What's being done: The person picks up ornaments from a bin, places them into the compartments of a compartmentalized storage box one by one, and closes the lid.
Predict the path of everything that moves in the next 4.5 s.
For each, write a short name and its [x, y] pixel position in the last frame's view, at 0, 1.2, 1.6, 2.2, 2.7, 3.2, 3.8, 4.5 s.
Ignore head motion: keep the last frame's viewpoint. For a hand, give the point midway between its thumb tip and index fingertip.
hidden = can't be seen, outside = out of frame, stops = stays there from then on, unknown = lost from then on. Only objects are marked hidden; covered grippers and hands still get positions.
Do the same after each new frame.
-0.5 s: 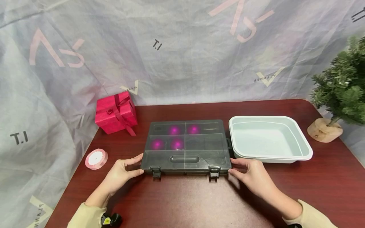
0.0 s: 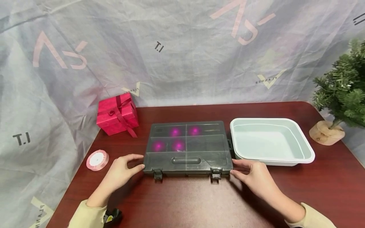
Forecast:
left hand: [147, 160] [211, 181] stops
right hand: [233, 166] [233, 178] [226, 180] [223, 180] [219, 174] [216, 168] stops

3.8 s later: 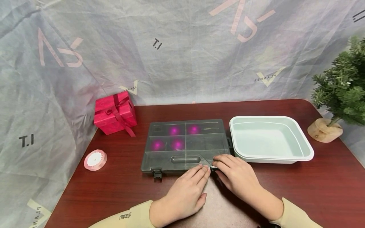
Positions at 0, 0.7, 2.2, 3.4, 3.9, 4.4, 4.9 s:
right hand: [217, 167] [217, 168] [201, 170] [161, 181] [159, 180] [156, 178] [156, 169]

